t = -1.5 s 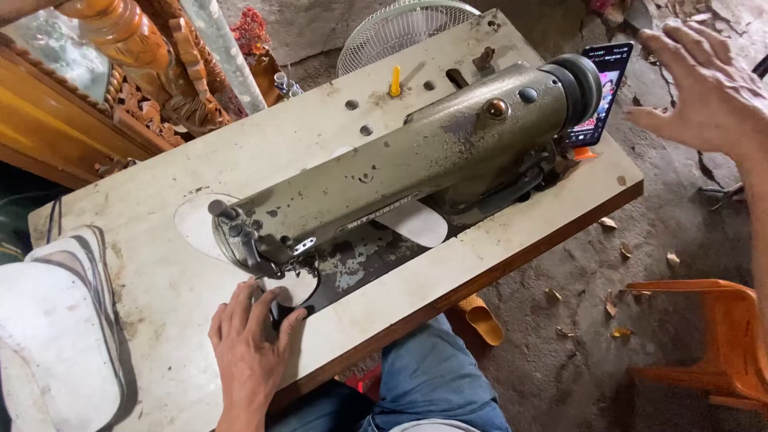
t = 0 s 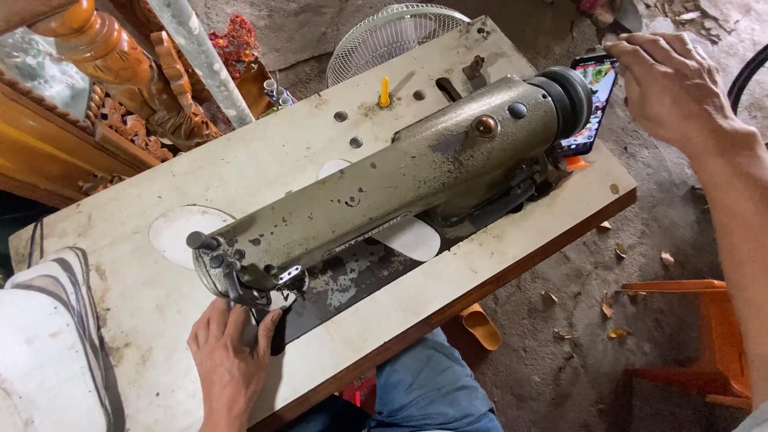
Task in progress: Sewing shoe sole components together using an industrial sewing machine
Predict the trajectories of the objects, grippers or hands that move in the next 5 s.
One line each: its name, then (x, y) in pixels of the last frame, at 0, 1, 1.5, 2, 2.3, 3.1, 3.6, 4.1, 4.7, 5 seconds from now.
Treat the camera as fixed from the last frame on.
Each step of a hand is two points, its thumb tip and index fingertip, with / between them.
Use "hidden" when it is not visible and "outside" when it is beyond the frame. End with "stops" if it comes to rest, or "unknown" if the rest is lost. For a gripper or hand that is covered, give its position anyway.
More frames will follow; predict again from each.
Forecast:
white shoe sole piece: (224, 256) (196, 283) (202, 312) (233, 366) (268, 365) (299, 354) (293, 346) (288, 340) (285, 329) (285, 324)
left hand: (277, 317)/(251, 322) (275, 316)/(254, 307) (269, 320)/(249, 305) (293, 345)/(272, 322) (313, 360)/(285, 335) outside/(299, 376) outside/(293, 374) (336, 428)/(288, 371) (333, 417)/(289, 359) (332, 413)/(295, 354)
right hand: (622, 73)/(614, 42) (349, 329)/(338, 307) (314, 314)/(316, 281) (316, 317)/(318, 285) (315, 317)/(316, 286) (317, 315)/(307, 296) (319, 317)/(302, 299) (319, 318)/(302, 302) stops

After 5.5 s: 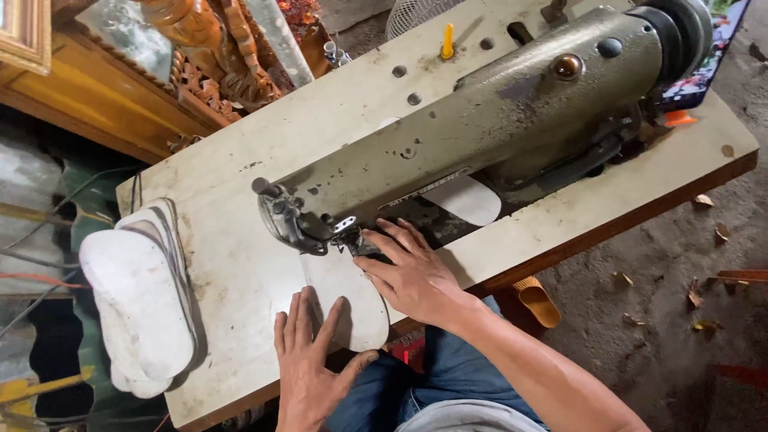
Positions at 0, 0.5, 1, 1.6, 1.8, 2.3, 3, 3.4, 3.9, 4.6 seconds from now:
white shoe sole piece: (335, 269) (328, 264) (327, 259) (331, 253) (330, 249) (327, 240) (321, 231) (318, 225) (316, 217) (314, 206)
left hand: (374, 351)/(342, 296) (368, 343)/(332, 293) (364, 337)/(332, 289) (360, 328)/(328, 283) (358, 325)/(326, 280) (354, 317)/(325, 274) (348, 306)/(321, 267) (343, 301)/(320, 260) (340, 293)/(321, 257) (338, 282)/(316, 258)

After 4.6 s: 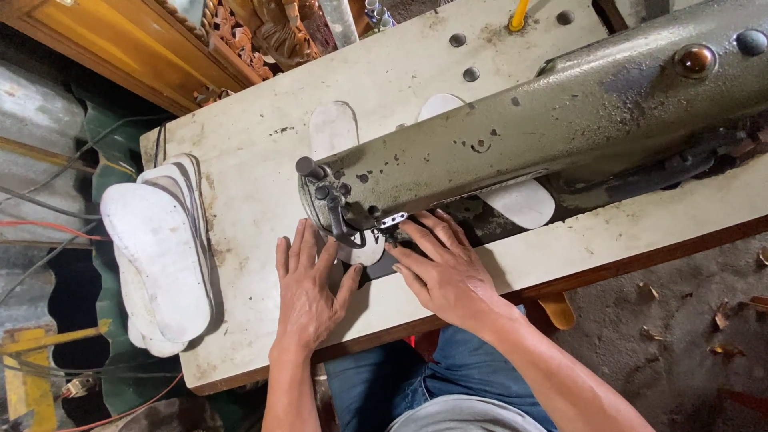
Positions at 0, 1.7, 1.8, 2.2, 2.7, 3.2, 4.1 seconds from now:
white shoe sole piece: (346, 185) (310, 217) (302, 225) (317, 247) (327, 251) (335, 258) (339, 281)

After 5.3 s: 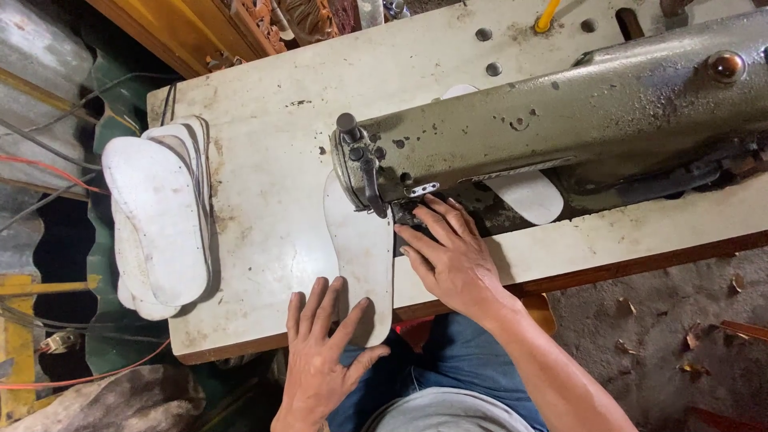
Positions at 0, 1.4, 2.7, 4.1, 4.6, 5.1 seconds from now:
white shoe sole piece: (364, 254) (361, 231) (367, 227) (349, 206) (348, 201) (354, 199)
left hand: (388, 349)/(369, 299) (384, 313)/(360, 265) (390, 298)/(363, 263) (381, 287)/(357, 244) stops
right hand: (409, 247)/(398, 227) (412, 252)/(399, 234) (413, 255)/(395, 242) (437, 271)/(424, 251) outside outside

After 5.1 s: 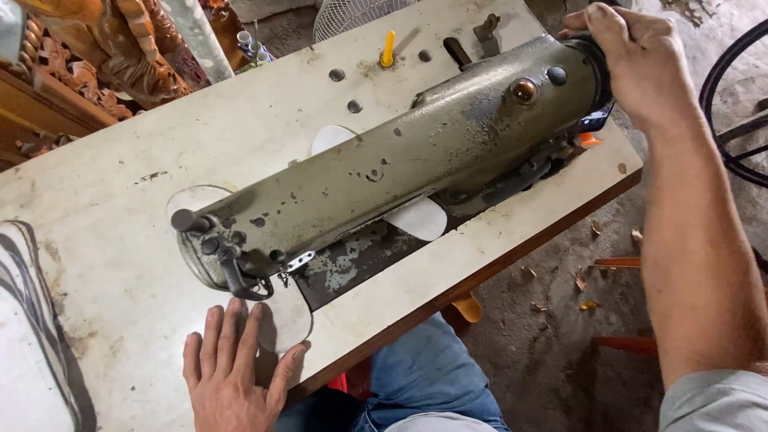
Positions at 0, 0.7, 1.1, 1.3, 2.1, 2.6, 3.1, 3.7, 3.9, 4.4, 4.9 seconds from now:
white shoe sole piece: (242, 266) (243, 260) (231, 259) (230, 257) (218, 255) (209, 259) (195, 276) (201, 330) (214, 338) (269, 350) (293, 330)
left hand: (300, 348)/(258, 308) (300, 342)/(254, 296) (290, 339)/(246, 293) (289, 334)/(247, 288) (298, 320)/(245, 270) (286, 313)/(244, 272) (282, 312)/(243, 281) (275, 338)/(240, 314) (277, 339)/(255, 319) (294, 364)/(268, 332) (351, 424)/(312, 361)
right hand: (596, 11)/(571, 24) (629, 45)/(611, 32) (530, 219)/(530, 186) (345, 314)/(334, 275) (309, 333)/(296, 292) (311, 334)/(300, 289) (306, 334)/(299, 281) (303, 324)/(299, 271) (303, 325)/(298, 273) (309, 320)/(296, 275) (322, 308)/(299, 279)

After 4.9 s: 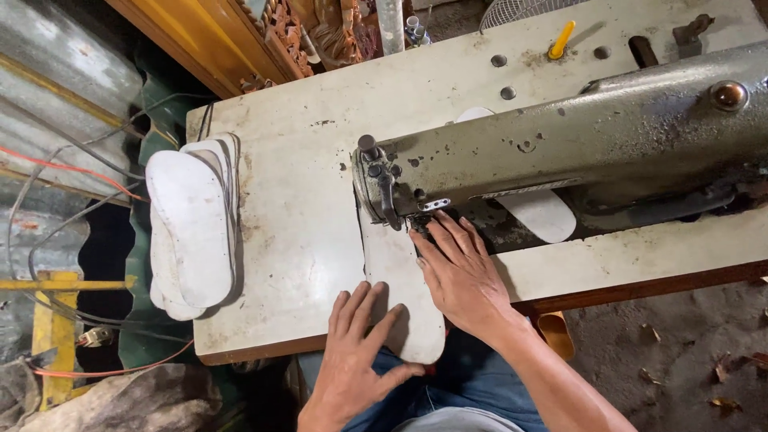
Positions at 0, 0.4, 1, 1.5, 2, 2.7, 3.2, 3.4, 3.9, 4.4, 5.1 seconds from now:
white shoe sole piece: (396, 271) (394, 264) (393, 250) (391, 240) (391, 231) (390, 217) (388, 206) (387, 202) (383, 194) (380, 189) (376, 185)
left hand: (422, 367)/(404, 302) (421, 355)/(401, 296) (415, 337)/(399, 283) (411, 326)/(396, 272) (407, 316)/(394, 261) (396, 300)/(385, 248) (391, 287)/(378, 237) (393, 283)/(379, 234) (395, 274)/(376, 229) (398, 267)/(374, 228) (400, 263)/(368, 217)

